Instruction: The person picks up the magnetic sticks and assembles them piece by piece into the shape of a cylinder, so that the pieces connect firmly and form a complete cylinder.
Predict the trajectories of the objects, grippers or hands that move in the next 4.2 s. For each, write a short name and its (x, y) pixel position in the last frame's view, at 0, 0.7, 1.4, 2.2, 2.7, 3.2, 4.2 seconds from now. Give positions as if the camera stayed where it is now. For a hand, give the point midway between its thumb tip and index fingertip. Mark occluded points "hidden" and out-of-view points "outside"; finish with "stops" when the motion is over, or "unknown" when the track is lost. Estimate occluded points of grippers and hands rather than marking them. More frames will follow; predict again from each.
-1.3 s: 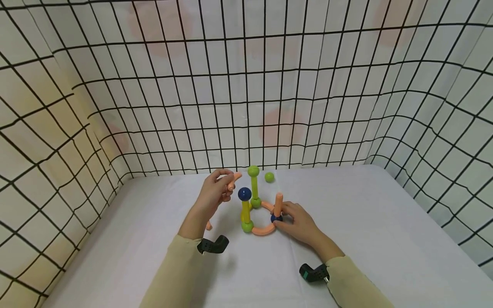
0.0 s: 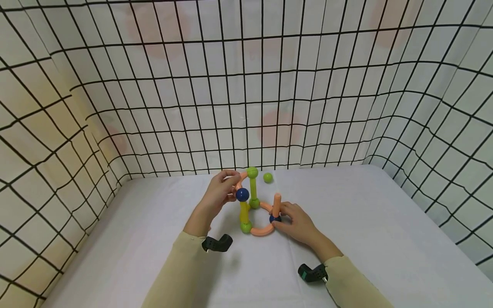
left hand: (244, 175) (244, 176) (241, 179) (239, 200) (246, 213) (249, 219) (249, 220)

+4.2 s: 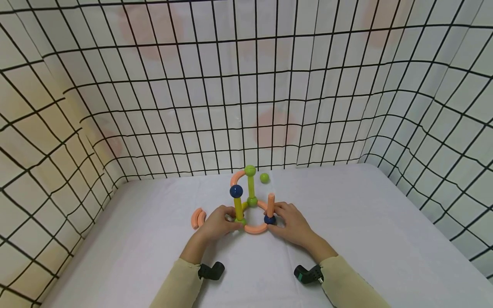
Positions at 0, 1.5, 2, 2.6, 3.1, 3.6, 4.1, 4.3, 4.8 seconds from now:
magnetic stick and ball assembly: (253, 211) (251, 206) (249, 204) stops
curved pink magnetic stick: (236, 176) (242, 172) (243, 171) stops
left hand: (246, 221) (244, 214) (241, 210) (240, 206) stops
right hand: (269, 218) (268, 218) (268, 218) (274, 202) (272, 186) (269, 179) stops

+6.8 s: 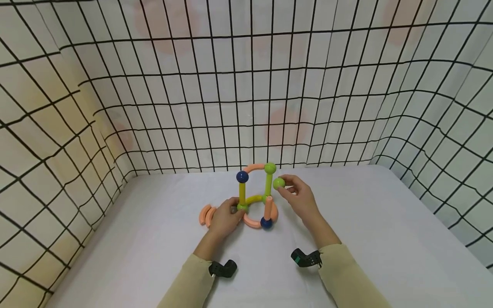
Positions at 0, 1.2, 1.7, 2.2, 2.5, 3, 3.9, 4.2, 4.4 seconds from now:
green magnetic ball: (279, 183) (272, 192) (267, 193) stops
right hand: (281, 182) (274, 191) (270, 193) (269, 193) (270, 191) (281, 185) (276, 207) stops

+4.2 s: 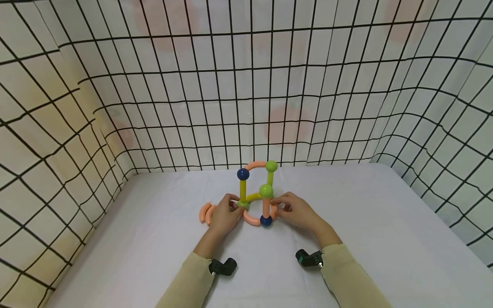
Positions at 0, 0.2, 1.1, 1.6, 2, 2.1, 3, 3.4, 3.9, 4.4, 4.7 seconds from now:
left hand: (245, 202) (245, 202) (248, 202) (246, 201) (231, 193) (228, 193) (208, 199) (209, 203) (210, 204) (209, 204) (209, 199)

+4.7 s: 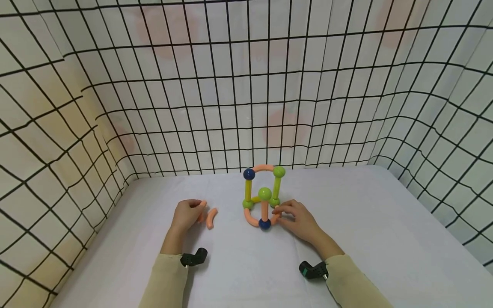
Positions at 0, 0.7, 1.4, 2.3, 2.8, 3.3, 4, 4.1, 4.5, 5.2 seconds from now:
curved pink magnetic stick: (202, 210) (210, 204) (221, 200) (233, 197) (240, 196) (245, 191) (248, 188) stops
left hand: (209, 202) (215, 199) (226, 192) (237, 188) (242, 188) (246, 184) (249, 181) (249, 181) (249, 181) (244, 183)

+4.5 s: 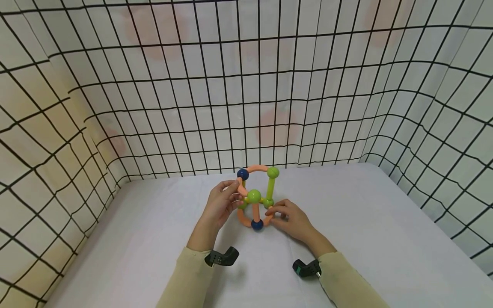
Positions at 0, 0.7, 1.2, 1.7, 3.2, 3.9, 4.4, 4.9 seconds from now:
curved pink magnetic stick: (257, 168) (257, 168) (257, 168) (258, 168) (265, 169) (270, 170) stops
green magnetic ball: (254, 196) (254, 196) (254, 196) (254, 196) (248, 195) (242, 188) (239, 186) (239, 185)
curved pink magnetic stick: (240, 188) (240, 188) (240, 188) (240, 186) (240, 182) (241, 174) stops
left hand: (242, 181) (237, 183) (242, 196) (257, 214) (259, 220) (252, 214) (247, 210) (247, 210)
right hand: (271, 218) (273, 215) (276, 207) (276, 201) (276, 199) (277, 204) stops

